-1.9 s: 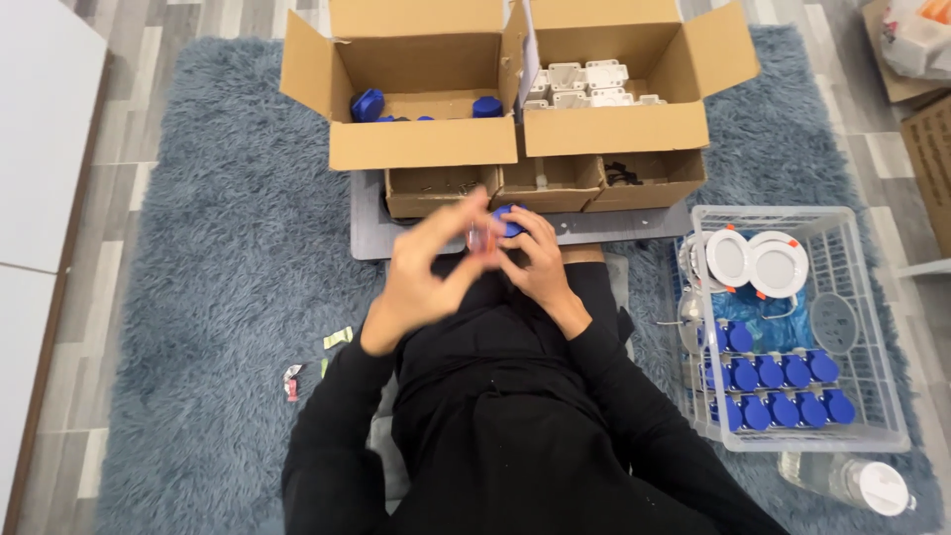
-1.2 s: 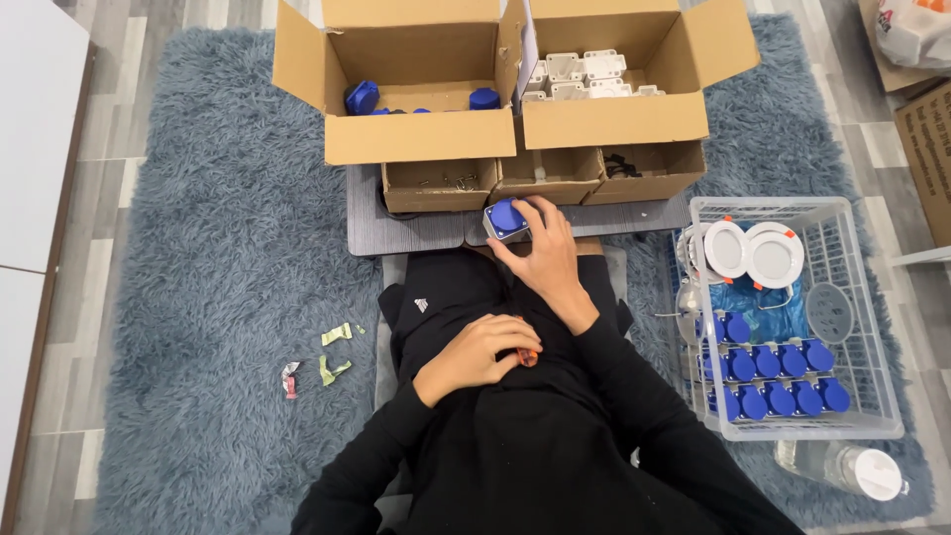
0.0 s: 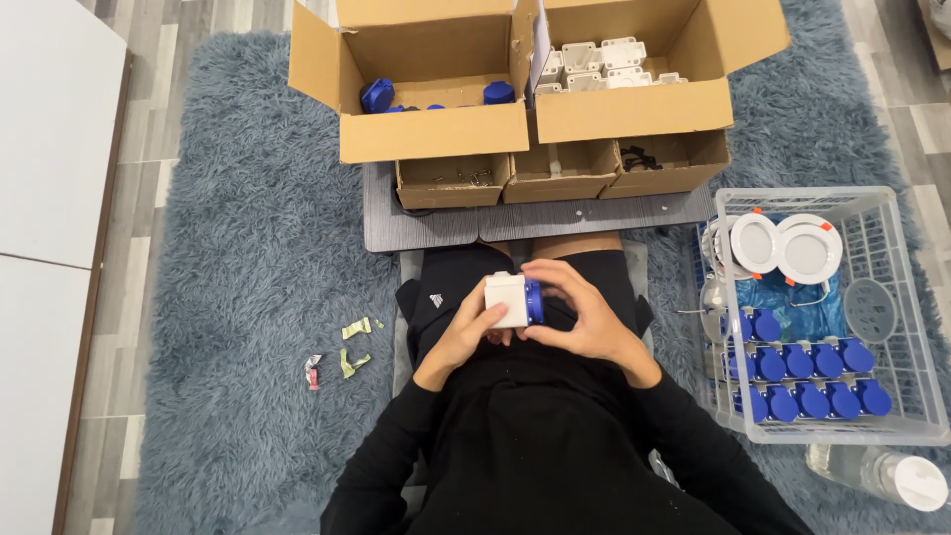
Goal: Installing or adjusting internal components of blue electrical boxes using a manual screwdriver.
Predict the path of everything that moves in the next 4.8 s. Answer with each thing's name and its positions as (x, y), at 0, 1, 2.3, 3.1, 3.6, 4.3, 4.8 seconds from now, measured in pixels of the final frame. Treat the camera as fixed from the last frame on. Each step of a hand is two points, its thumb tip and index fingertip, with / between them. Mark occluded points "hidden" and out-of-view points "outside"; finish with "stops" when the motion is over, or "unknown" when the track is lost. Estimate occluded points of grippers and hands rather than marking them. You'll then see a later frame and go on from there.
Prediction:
assembled white socket box with blue cap: (513, 300) (518, 302) (534, 303) (529, 301) stops
left hand: (498, 303)/(512, 279) (510, 317)/(513, 284) (525, 329)/(520, 277) (524, 324)/(519, 278) (500, 304)/(520, 281) (516, 328)/(511, 274) (508, 310)/(511, 276)
right hand: (525, 332)/(525, 271) (524, 332)/(527, 270) (532, 328)/(531, 279) (530, 329)/(534, 268) (531, 334)/(527, 293) (532, 333)/(535, 274) (532, 326)/(532, 278)

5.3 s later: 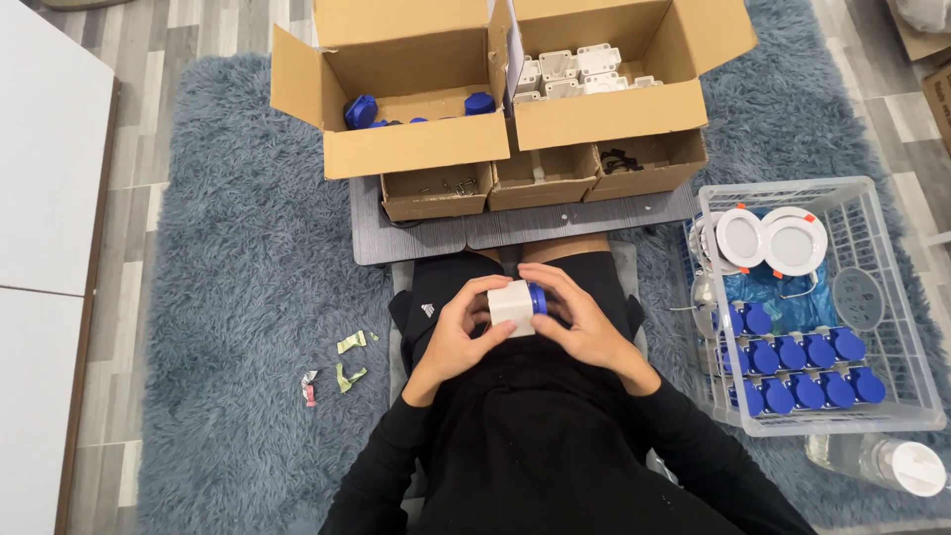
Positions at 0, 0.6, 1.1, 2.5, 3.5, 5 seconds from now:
assembled white socket box with blue cap: (516, 308) (513, 301) (517, 308) (793, 321) stops
left hand: (517, 327)/(508, 284) (505, 321)/(495, 268) (501, 323)/(505, 284) (512, 310)/(521, 293) (513, 309)/(526, 296) (442, 121)/(419, 107)
right hand: (531, 319)/(522, 274) (522, 330)/(521, 275) (522, 333)/(521, 285) (766, 321)/(783, 304) (807, 328)/(825, 347) (526, 301)/(526, 294)

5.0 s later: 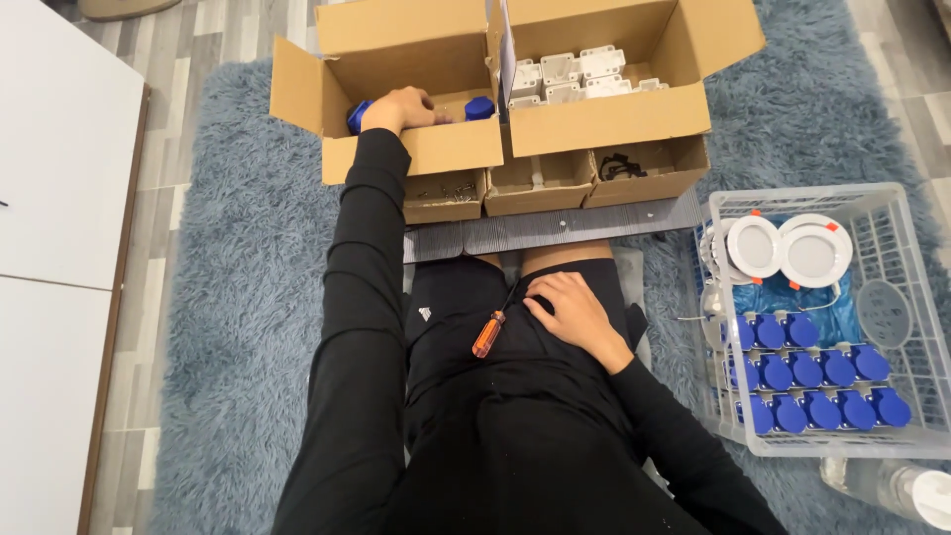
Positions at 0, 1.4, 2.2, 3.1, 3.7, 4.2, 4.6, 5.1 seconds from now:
blue socket cap with black terminal core: hidden (457, 173) (504, 241) (504, 236) stops
black rubber gasket: hidden hidden hidden (645, 157) (529, 257) (522, 261) (513, 240) (514, 232)
left hand: (449, 122)/(428, 107) (483, 206)/(442, 170) (521, 254)/(490, 253) (528, 246)/(505, 244) (515, 256)/(517, 255) (508, 264)/(509, 262) (499, 245)/(503, 246) (499, 241)/(506, 242)
right hand: (529, 304)/(530, 297) (638, 147)/(651, 157) (598, 145)/(628, 159) (652, 150)/(642, 141) (547, 255)/(541, 250) (540, 262)/(538, 261) (530, 247)/(526, 244) (532, 238)/(528, 236)

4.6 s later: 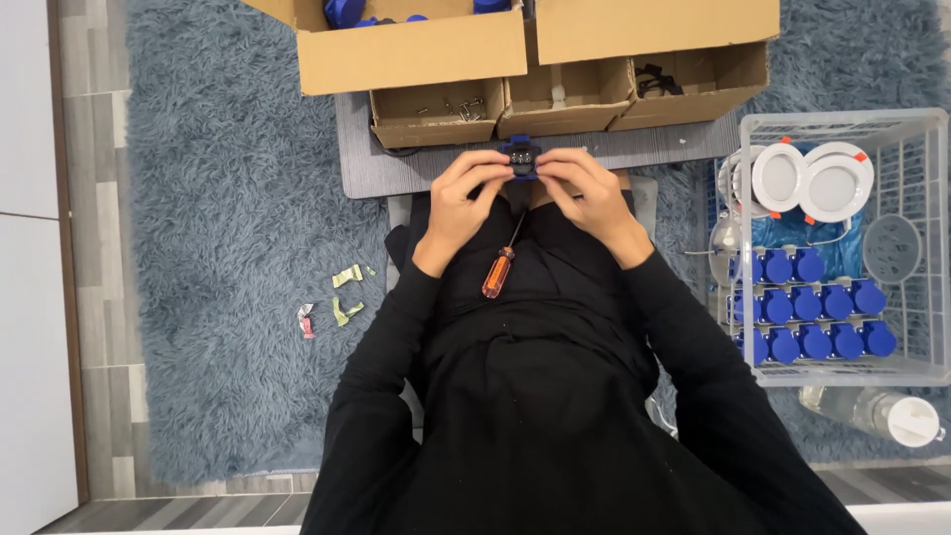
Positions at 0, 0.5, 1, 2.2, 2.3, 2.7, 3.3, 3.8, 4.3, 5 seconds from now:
blue socket cap with black terminal core: (520, 158) (523, 157) (524, 155) (524, 157) (522, 153) (520, 155) (538, 174) (532, 192) (523, 206) (496, 202)
black rubber gasket: (523, 163) (523, 154) (525, 151) (525, 156) (524, 153) (524, 155) (542, 175) (538, 191) (532, 203) (507, 198)
left hand: (506, 170)/(512, 171) (506, 164)/(513, 166) (511, 161)/(518, 165) (532, 179)/(505, 137) (533, 177)/(500, 133) (530, 182)/(497, 134) (538, 195)/(529, 154) (541, 210)/(524, 171) (514, 207)/(515, 198) (482, 198)/(499, 163)
right hand: (542, 172)/(538, 169) (543, 162)/(539, 159) (544, 157)/(539, 155) (548, 169)/(543, 168) (547, 165)/(542, 165) (545, 175)/(542, 171) (563, 165)/(561, 158) (563, 177)/(557, 171) (553, 189)/(548, 187) outside

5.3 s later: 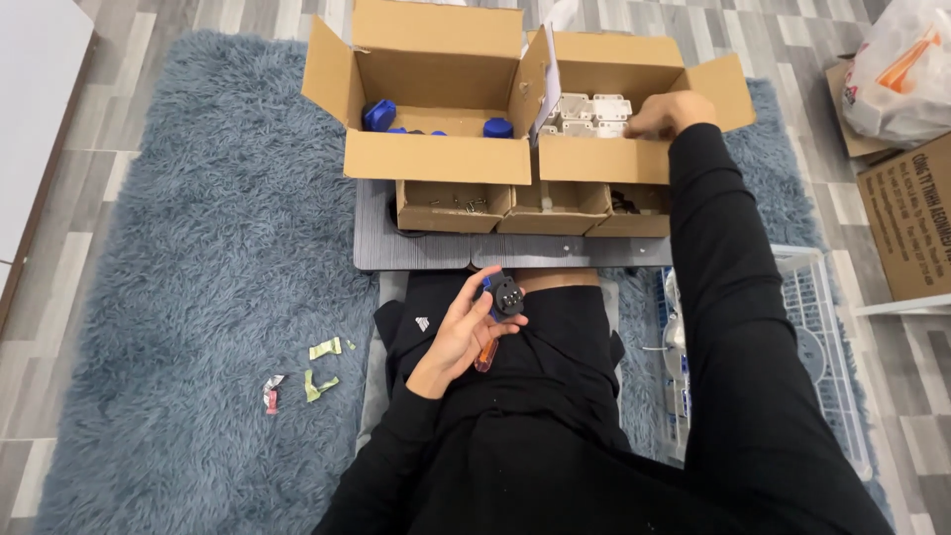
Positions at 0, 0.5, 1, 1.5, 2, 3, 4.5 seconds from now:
blue socket cap with black terminal core: (502, 294) (501, 299) (493, 299) (502, 309) (539, 336) (462, 316) (467, 320)
white plastic socket housing: (657, 135) (659, 127) (714, 189) (570, 317) (580, 344) (504, 312) (512, 323)
left hand: (486, 294)/(500, 268) (486, 297)/(499, 272) (489, 306)/(489, 271) (524, 341)/(499, 291) (552, 359)/(555, 325) (479, 306)/(473, 279) (478, 307)/(482, 294)
right hand: (630, 137)/(646, 134) (670, 126)/(670, 108) (718, 183)/(692, 153) (547, 355)/(549, 294) (532, 363)/(531, 311) (534, 274)/(532, 224) (535, 233)/(533, 225)

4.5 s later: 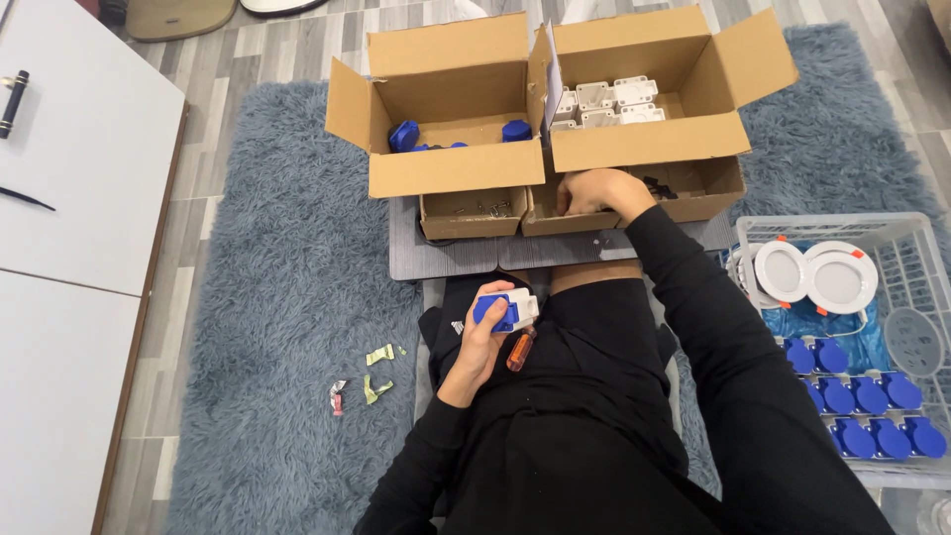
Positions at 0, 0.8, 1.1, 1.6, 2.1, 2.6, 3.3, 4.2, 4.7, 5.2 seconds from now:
orange-handled screwdriver: (525, 343) (525, 343) (525, 343) (525, 343) (522, 345) (519, 346) (574, 305) (530, 194) (579, 172) (586, 173)
blue socket cap with black terminal core: (495, 312) (495, 312) (497, 317) (515, 324) (550, 342) (487, 282) (521, 257) (523, 251) stops
white plastic socket housing: (519, 308) (519, 306) (518, 308) (525, 311) (545, 318) (506, 275) (519, 268) stops
small white plastic plug: hidden (538, 297) (535, 311) (546, 321) hidden hidden hidden hidden hidden hidden
left hand: (502, 299)/(509, 286) (502, 297)/(509, 285) (509, 306)/(508, 289) (541, 325)/(527, 295) (576, 345)/(552, 301) (501, 271)/(497, 257) (544, 281)/(519, 235) (537, 269)/(514, 231) (482, 213)/(467, 189) (470, 206)/(474, 195)
right hand: (565, 223)/(564, 215) (550, 305)/(540, 288) (541, 320)/(535, 307) (551, 323)/(549, 315) (566, 300)/(560, 321) (543, 335)/(527, 329) (573, 319)/(566, 299) (521, 194)/(540, 161) (605, 162)/(640, 128) (615, 163)/(654, 131)

